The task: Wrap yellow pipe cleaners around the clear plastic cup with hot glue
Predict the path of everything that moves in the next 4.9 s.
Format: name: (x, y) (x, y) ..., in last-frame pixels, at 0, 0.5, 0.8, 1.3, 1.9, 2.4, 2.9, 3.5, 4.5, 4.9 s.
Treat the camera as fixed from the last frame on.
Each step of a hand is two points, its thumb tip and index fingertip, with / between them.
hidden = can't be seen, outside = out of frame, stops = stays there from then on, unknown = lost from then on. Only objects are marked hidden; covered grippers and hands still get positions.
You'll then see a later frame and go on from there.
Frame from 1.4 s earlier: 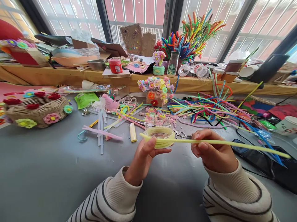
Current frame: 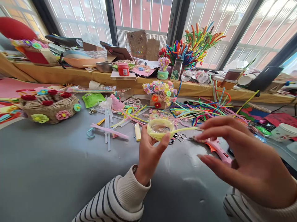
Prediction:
clear plastic cup wrapped in yellow: (160, 128) (165, 135) (166, 137) (168, 137) (168, 137) (168, 137) (168, 138) (168, 138) stops
yellow pipe cleaner: (188, 129) (176, 145) (177, 146) (176, 147) (176, 146) (176, 147) (176, 147) (178, 148) (182, 148) (182, 148)
left hand: (171, 133)/(160, 123) (180, 147)/(159, 126) (180, 151)/(158, 126) (182, 154)/(160, 128) (179, 151)/(160, 128) (179, 151)/(159, 127) (179, 152)/(159, 128) (179, 153)/(159, 129) (180, 156)/(159, 129) (178, 156)/(158, 129)
right hand: (198, 157)/(197, 145) (171, 150)/(170, 141) (173, 152)/(171, 147) (172, 151)/(171, 146) (172, 150)/(169, 145) (173, 150)/(170, 146) (173, 152)/(170, 147) (173, 151)/(171, 147) (177, 155)/(168, 123) (176, 155)/(166, 123)

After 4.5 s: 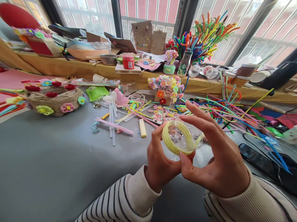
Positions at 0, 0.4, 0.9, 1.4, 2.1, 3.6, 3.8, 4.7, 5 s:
clear plastic cup wrapped in yellow: (180, 137) (180, 137) (180, 137) (179, 136) (170, 132) (175, 138) (176, 140) (179, 144) (181, 146)
yellow pipe cleaner: (194, 147) (194, 147) (194, 147) (194, 145) (193, 137) (201, 147) (201, 148) (204, 151) (205, 152)
left hand: (189, 155)/(168, 125) (187, 154)/(167, 125) (188, 155)/(168, 126) (188, 152)/(169, 125) (184, 145)/(163, 124) (166, 141)/(180, 130) (166, 142)/(184, 132) (165, 143)/(188, 132) (163, 144)/(190, 137)
right hand: (188, 153)/(181, 119) (187, 153)/(178, 118) (186, 155)/(180, 119) (185, 152)/(179, 120) (183, 151)/(187, 117) (208, 149)/(211, 151) (207, 151)/(209, 151) stops

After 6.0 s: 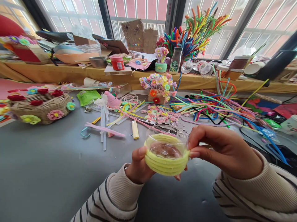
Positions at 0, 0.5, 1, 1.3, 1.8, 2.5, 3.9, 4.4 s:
clear plastic cup wrapped in yellow: (167, 153) (167, 152) (168, 150) (168, 150) (169, 150) (176, 160) (170, 135) (169, 136)
yellow pipe cleaner: (187, 155) (186, 155) (186, 155) (186, 155) (186, 156) (188, 182) (180, 146) (179, 145)
left hand: (145, 146)/(182, 149) (149, 142)/(183, 150) (150, 138)/(182, 151) (151, 138)/(182, 151) (151, 136)/(183, 153) (152, 147)/(186, 151) (176, 150)/(170, 124) (177, 147)/(172, 129)
right hand: (188, 152)/(193, 153) (188, 154)/(180, 134) (187, 155)/(182, 139) (186, 155)/(182, 140) (186, 157)/(185, 143) (196, 176)/(199, 172) (181, 147)/(185, 143) (180, 149)/(184, 141)

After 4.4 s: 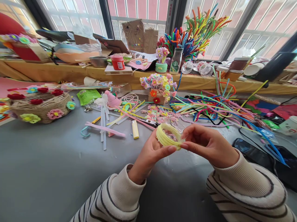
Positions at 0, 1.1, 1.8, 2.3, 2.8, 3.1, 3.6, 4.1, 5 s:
clear plastic cup wrapped in yellow: (169, 136) (170, 136) (162, 129) (151, 121) (147, 121) (149, 123) (154, 125) (157, 127) (158, 128)
yellow pipe cleaner: (179, 145) (180, 144) (197, 140) (201, 122) (187, 110) (191, 110) (197, 116) (200, 118) (201, 117)
pink hot glue gun: (214, 137) (214, 137) (214, 137) (214, 137) (211, 138) (206, 121) (189, 118) stops
left hand: (177, 146)/(172, 129) (174, 143)/(173, 129) (162, 132)/(165, 123) (145, 123)/(151, 117) (142, 122)/(148, 119) (145, 123)/(150, 120) (150, 125)/(155, 123) (152, 127)/(159, 125) (152, 127)/(159, 126)

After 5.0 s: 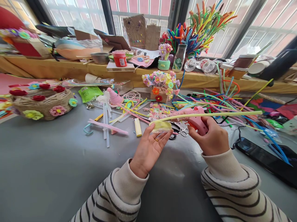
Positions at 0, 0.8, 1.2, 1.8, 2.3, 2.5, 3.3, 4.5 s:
yellow pipe cleaner: (205, 115) (208, 115) (214, 118) (223, 122) stops
pink hot glue gun: (194, 117) (196, 116) (198, 115) (204, 115) (207, 115) (207, 115) (209, 114) (210, 114)
right hand: (189, 126)/(197, 121) (191, 126)/(201, 120) (193, 127)/(202, 122) (197, 127)/(207, 123) (201, 126)/(213, 119) (201, 127)/(213, 120) (202, 126)/(214, 120) (203, 127)/(215, 121)

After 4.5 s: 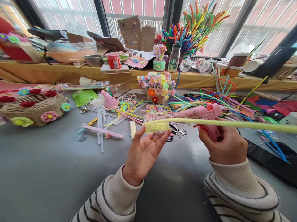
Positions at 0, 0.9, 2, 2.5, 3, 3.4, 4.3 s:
clear plastic cup wrapped in yellow: (156, 125) (155, 125) (155, 125) (156, 126) (156, 127) (158, 130) (163, 135)
yellow pipe cleaner: (218, 123) (218, 124) (219, 126) (221, 130) (221, 142) (208, 143) (209, 140)
pink hot glue gun: (206, 115) (206, 114) (207, 114) (213, 115) (221, 126) (234, 146) (234, 146)
left hand: (146, 126)/(159, 123) (145, 126)/(159, 123) (145, 125)/(160, 122) (146, 125)/(160, 123) (151, 128)/(157, 119) (159, 134)/(159, 119) (162, 140)/(165, 126)
right hand: (199, 128)/(211, 121) (200, 128)/(211, 121) (199, 126)/(211, 122) (206, 126)/(220, 122) unknown

